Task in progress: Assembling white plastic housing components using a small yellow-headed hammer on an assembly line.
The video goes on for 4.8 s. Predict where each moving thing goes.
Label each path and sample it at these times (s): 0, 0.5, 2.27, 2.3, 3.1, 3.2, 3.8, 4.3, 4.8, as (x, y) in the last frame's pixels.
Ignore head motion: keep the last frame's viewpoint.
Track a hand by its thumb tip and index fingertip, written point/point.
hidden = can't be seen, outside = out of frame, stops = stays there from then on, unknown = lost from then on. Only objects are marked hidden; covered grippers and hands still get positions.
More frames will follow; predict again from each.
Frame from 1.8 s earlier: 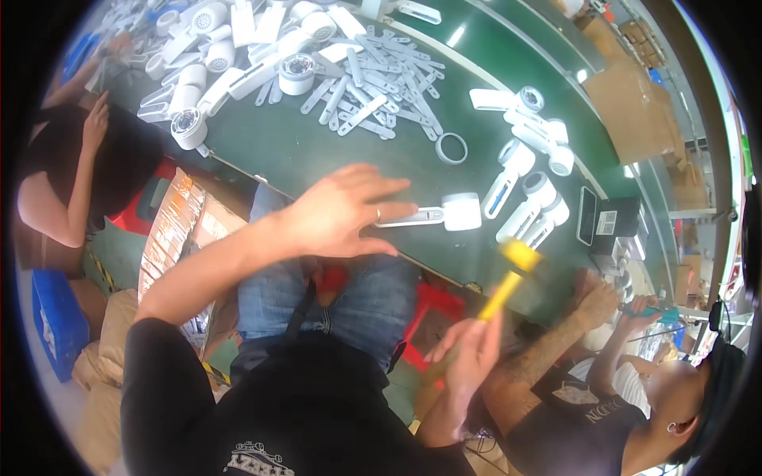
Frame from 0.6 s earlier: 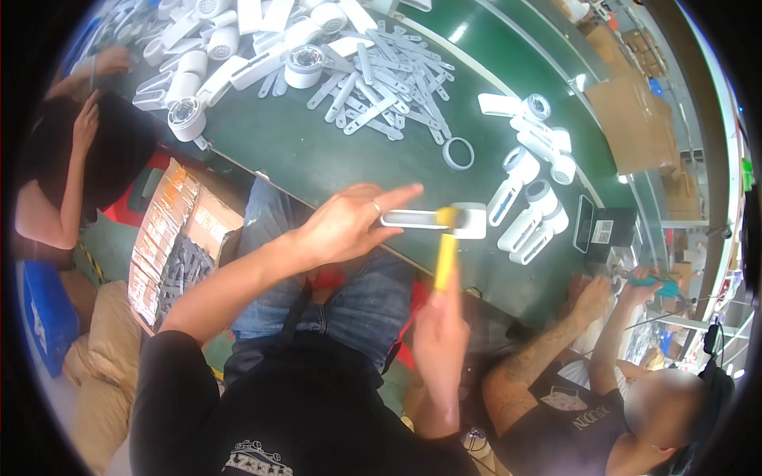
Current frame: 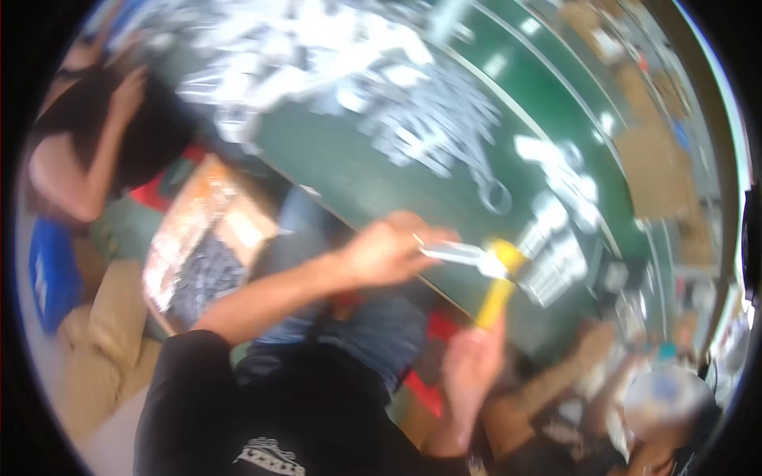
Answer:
yellow hammer: (497, 292) (522, 267) (463, 254) (463, 254) (498, 271) (502, 269) (492, 269) (507, 267) (545, 298)
white plastic housing: (467, 256) (164, 115) hidden hidden hidden hidden hidden hidden hidden
white plastic housing: (536, 230) (536, 230) (463, 260) (464, 260) (461, 263) (465, 259) (431, 245) (428, 238) (452, 251)
grey plastic cover strip: hidden hidden hidden hidden hidden hidden hidden (475, 134) (497, 275)
left hand: (431, 261)/(445, 231) (162, 143)/(152, 132) (423, 263)/(452, 239) (424, 262)/(451, 238) (458, 282)/(473, 256) (459, 279)/(475, 253) (450, 178)/(461, 161) (465, 149)/(468, 144) (456, 263)/(480, 232)
right hand: (473, 328)/(496, 301) (511, 287)/(522, 268) (458, 287)/(466, 263) (457, 287)/(465, 263) (477, 299)/(481, 281) (478, 294)/(481, 278) (466, 294)/(479, 267) (484, 284)/(483, 262) (506, 297)/(501, 284)

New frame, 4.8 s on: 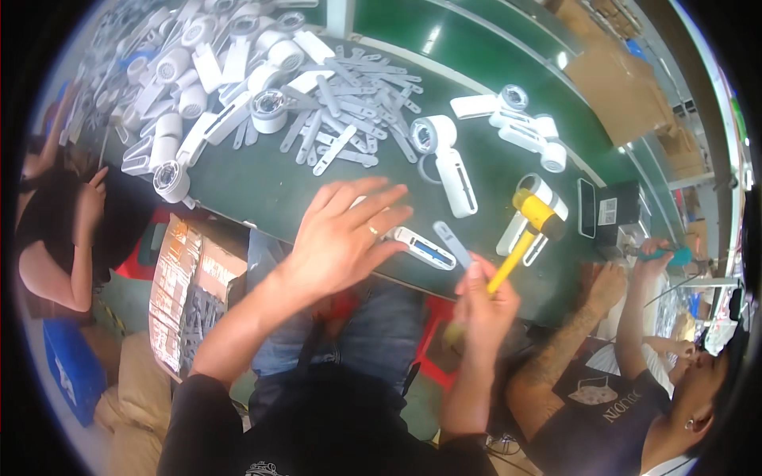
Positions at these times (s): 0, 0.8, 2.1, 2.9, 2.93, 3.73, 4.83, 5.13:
yellow hammer: (516, 253) (457, 226) (462, 252) (464, 289) (444, 281) (479, 280) (464, 276) (448, 249)
white plastic housing: (399, 236) (401, 237) (372, 223) (375, 221) (377, 223) (408, 231) (409, 230) (389, 236)
grey plastic cover strip: (454, 245) (420, 249) (401, 238) (406, 237) (408, 239) (386, 236) hidden hidden
left hand: (398, 249)/(408, 208) (398, 251)/(403, 237) (377, 242)/(395, 236) (380, 243)/(397, 235) (382, 242)/(397, 235) (358, 255)/(380, 241) (396, 274)/(383, 237) (352, 277)/(351, 253)
right hand: (469, 266)/(463, 254) (440, 257)/(437, 243) (458, 287)/(459, 257) (442, 322)/(451, 291) (438, 319)/(448, 287) (452, 326)/(468, 286) (424, 306)/(429, 287) (410, 284)/(415, 267)

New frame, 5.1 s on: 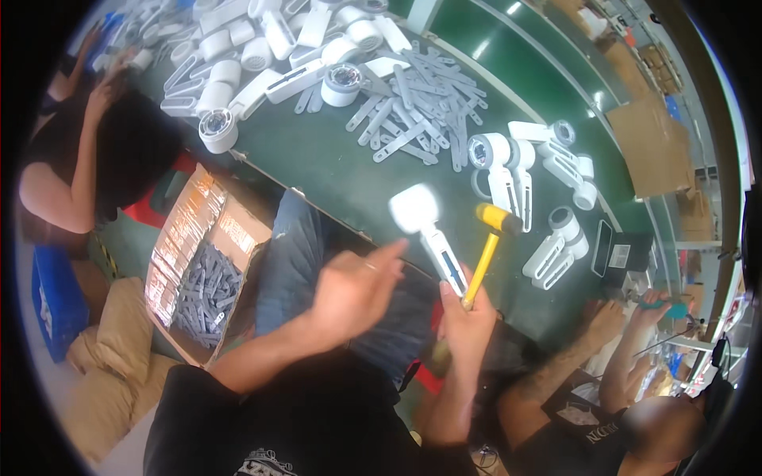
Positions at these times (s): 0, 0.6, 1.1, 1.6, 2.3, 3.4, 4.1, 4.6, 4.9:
yellow hammer: (483, 259) (509, 251) (504, 249) (511, 259) (521, 276) (503, 262) (479, 232) (477, 226) (479, 223)
white plastic housing: (431, 236) (397, 223) (140, 78) (150, 68) hidden hidden hidden hidden hidden
white plastic housing: (498, 177) (498, 177) (498, 177) (498, 177) (477, 203) (422, 225) (409, 223) (418, 230) (417, 229)
grey plastic cover strip: hidden hidden hidden hidden hidden (446, 255) (433, 240) stops
left hand: (395, 268)/(398, 244) (372, 231)/(393, 204) (143, 98)/(129, 98) (173, 66)/(162, 57) (440, 202)/(453, 145) (428, 257)/(441, 243) (415, 242)/(432, 209) (417, 243)/(422, 228) (418, 241)/(435, 228)
right hand: (443, 285)/(449, 270) (480, 265)/(481, 245) (478, 261)/(479, 243) (486, 266)/(483, 253) (490, 272)/(482, 262) (454, 273)/(457, 261) (454, 254)/(453, 244) (454, 249)/(448, 239) (451, 247)/(441, 241)

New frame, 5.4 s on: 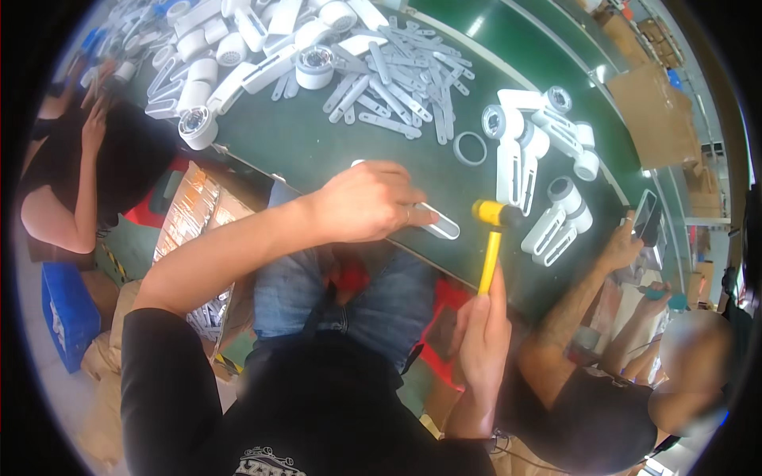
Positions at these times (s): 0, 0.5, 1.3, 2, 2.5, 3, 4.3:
yellow hammer: (491, 253) (472, 276) (492, 259) (444, 241) (499, 198) (492, 200) (529, 184)
white plastic housing: (407, 202) (413, 205) (454, 206) (450, 206) (144, 152) hidden hidden
grey plastic cover strip: (436, 221) (440, 224) (434, 201) (416, 198) (140, 176) hidden hidden
left hand: (406, 221)/(431, 217) (412, 224)/(433, 217) (404, 215)/(431, 195) (408, 211)/(426, 167) (146, 196)/(131, 185) (202, 115)/(167, 93) (367, 136)/(369, 77)
right hand: (481, 292)/(489, 263) (465, 319)/(481, 287) (473, 306)/(489, 271) (447, 287)/(462, 252) (490, 228)/(498, 199) (480, 227)/(488, 199) (501, 205)/(523, 196)

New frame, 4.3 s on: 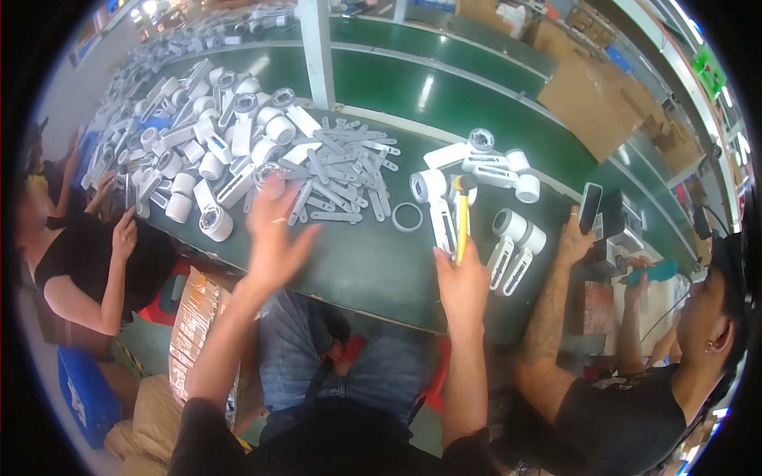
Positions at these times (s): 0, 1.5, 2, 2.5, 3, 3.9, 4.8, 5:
yellow hammer: (462, 226) (460, 271) (458, 270) (454, 269) (412, 263) (407, 255) (420, 256) (426, 260)
white plastic housing: (437, 209) (437, 209) (437, 209) (437, 209) (354, 278) (371, 278) (363, 278) (365, 273)
grey plastic cover strip: hidden (224, 223) (143, 153) hidden hidden hidden hidden hidden
grey plastic cover strip: hidden hidden hidden (301, 202) (366, 288) (378, 284) stops
left hand: (313, 229)/(298, 183) (210, 237)/(212, 231) (152, 151)/(146, 148) (298, 218)/(292, 209) (341, 280)/(346, 273) (357, 291)/(357, 276) (357, 289)/(370, 279) (358, 285)/(376, 277)
right hand: (442, 254)/(461, 239) (429, 290)/(430, 275) (431, 289)/(434, 274) (423, 289)/(424, 274) (387, 292)/(391, 276) (394, 282)/(399, 273) (391, 281)/(387, 282) (418, 289)/(414, 278)

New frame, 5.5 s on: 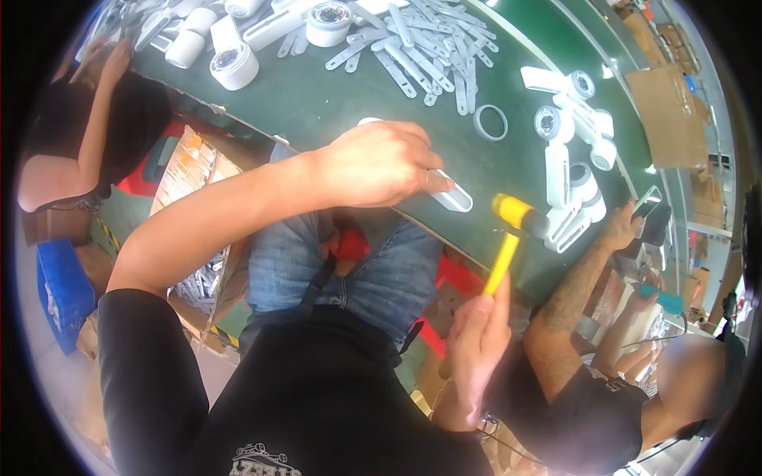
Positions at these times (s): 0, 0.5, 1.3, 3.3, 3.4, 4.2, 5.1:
yellow hammer: (504, 256) (519, 256) (496, 228) (578, 172) (580, 174) (518, 204) (515, 201)
white plastic housing: (419, 168) (443, 175) (452, 172) hidden hidden hidden hidden
white plastic housing: (556, 151) (556, 151) (556, 151) (555, 155) (553, 155) (403, 175) (403, 175)
grey plastic cover strip: (448, 192) (438, 217) (430, 174) hidden hidden hidden hidden
grey plastic cover strip: hidden hidden hidden hidden hidden (329, 65) (360, 45)
left hand: (419, 186)/(443, 182) (436, 202)/(455, 202) (409, 189)/(422, 172) (246, 141)/(234, 104) (262, 151)/(254, 114) (302, 78)/(302, 73) (340, 60)/(336, 47)
right hand: (475, 295)/(490, 263) (501, 294)/(507, 263) (470, 273)/(494, 238) (553, 197)/(562, 202) (555, 201)/(563, 204) (478, 217)/(487, 197) (482, 214)/(485, 196)

